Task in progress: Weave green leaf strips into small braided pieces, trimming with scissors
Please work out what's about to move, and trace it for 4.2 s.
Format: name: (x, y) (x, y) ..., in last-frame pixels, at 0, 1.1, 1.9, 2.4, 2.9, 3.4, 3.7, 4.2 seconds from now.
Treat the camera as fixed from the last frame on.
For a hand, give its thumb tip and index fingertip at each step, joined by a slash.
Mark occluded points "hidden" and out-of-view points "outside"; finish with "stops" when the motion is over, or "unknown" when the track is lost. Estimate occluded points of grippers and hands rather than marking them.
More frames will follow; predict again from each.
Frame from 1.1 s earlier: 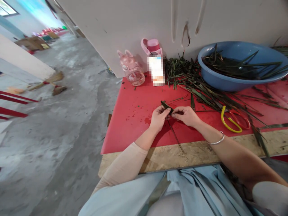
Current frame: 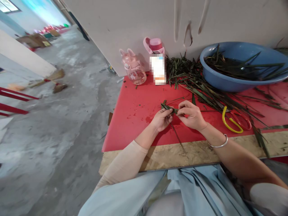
folded green leaf braid: (169, 109) (166, 108) (162, 107) (164, 109) (163, 109) (169, 106) (171, 109) (173, 109)
scissors with yellow and red handles: (233, 118) (234, 115) (181, 131) (179, 127) (210, 112) (220, 113) stops
left hand: (173, 110)/(172, 108) (169, 107)/(168, 105) (165, 105)/(163, 105) (168, 107)/(166, 107) (168, 109)/(167, 108) (174, 110)/(172, 110) (175, 111)/(174, 114) (178, 112)/(178, 113)
right hand: (179, 114)/(177, 115) (235, 118)/(238, 109) (182, 133)/(180, 127) (177, 127)/(176, 121) (204, 114)/(213, 107) (183, 114)/(174, 114) (179, 120)/(173, 118) (180, 114)/(178, 115)

